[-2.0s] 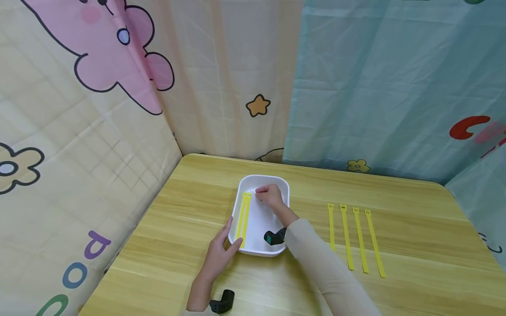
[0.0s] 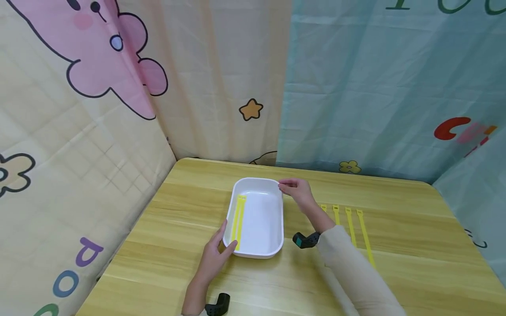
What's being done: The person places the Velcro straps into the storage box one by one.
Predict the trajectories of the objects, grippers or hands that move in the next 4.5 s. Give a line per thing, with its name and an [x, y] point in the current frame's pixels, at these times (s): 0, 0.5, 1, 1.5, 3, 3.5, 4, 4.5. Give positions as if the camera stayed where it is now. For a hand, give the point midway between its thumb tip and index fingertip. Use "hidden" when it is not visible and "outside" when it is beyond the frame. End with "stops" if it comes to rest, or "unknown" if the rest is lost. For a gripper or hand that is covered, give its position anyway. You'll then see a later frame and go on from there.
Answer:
yellow Velcro strap: [324, 209] [324, 209] [324, 209] [324, 209] [322, 230] stops
right hand: [278, 184] [293, 186] [306, 192] [318, 196] [321, 208] stops

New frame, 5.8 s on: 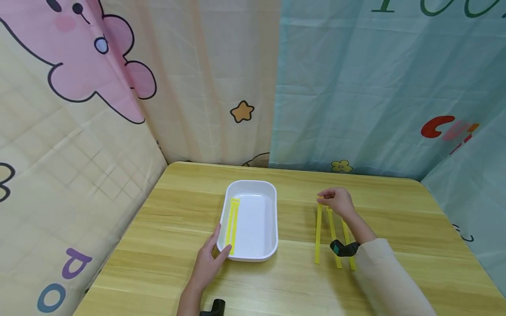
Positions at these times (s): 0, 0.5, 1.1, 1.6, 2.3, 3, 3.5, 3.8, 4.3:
yellow Velcro strap: [319, 231] [319, 229] [321, 228] [323, 226] [321, 211] [306, 195] [289, 198] [280, 202] [263, 213]
right hand: [317, 198] [320, 197] [324, 196] [328, 195] [325, 186] [311, 171] [293, 174] [284, 178] [265, 189]

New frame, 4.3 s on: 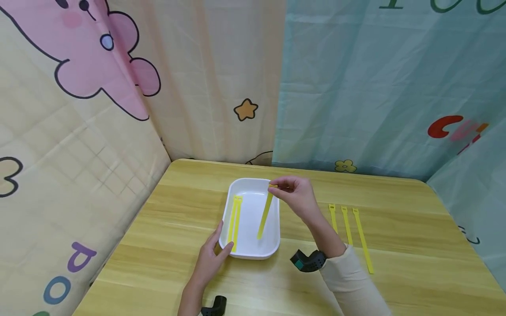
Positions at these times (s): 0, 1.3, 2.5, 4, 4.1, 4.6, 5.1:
yellow Velcro strap: [266, 212] [243, 227] stops
right hand: [268, 188] [245, 205] [245, 197] [243, 197] [243, 197] [246, 196] [248, 194]

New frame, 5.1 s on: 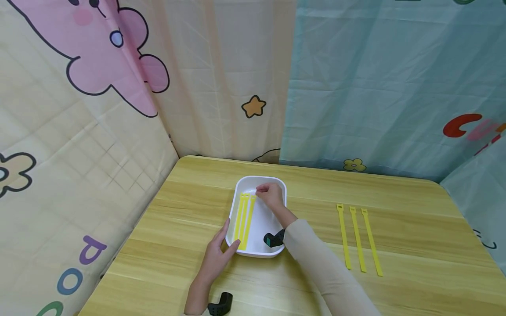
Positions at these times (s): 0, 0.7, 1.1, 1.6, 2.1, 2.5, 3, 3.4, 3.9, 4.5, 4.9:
right hand: [254, 192] [258, 182] [271, 181] [285, 182] [298, 187] [311, 191] [324, 195] [332, 199] [340, 201] [342, 205] [340, 206]

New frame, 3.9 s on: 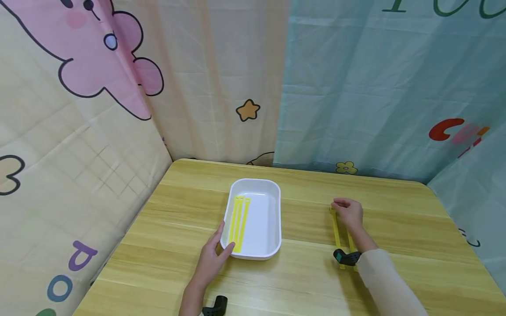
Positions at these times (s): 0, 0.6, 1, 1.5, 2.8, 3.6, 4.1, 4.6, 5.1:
yellow Velcro strap: [337, 237] [337, 237] [337, 235] [337, 235] [337, 233] [334, 228] [334, 226] [335, 224] [335, 217]
right hand: [333, 203] [335, 206] [333, 207] [331, 208] [332, 201] [333, 194] [335, 192] [336, 190] [338, 187]

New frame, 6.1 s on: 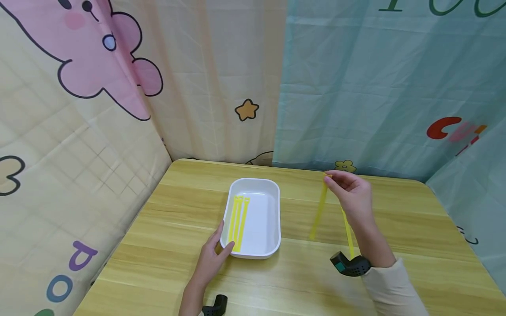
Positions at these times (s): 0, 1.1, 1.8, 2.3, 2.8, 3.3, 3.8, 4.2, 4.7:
yellow Velcro strap: [320, 207] [282, 205] [265, 213] [253, 223] stops
right hand: [324, 177] [289, 173] [268, 183] [254, 195] stops

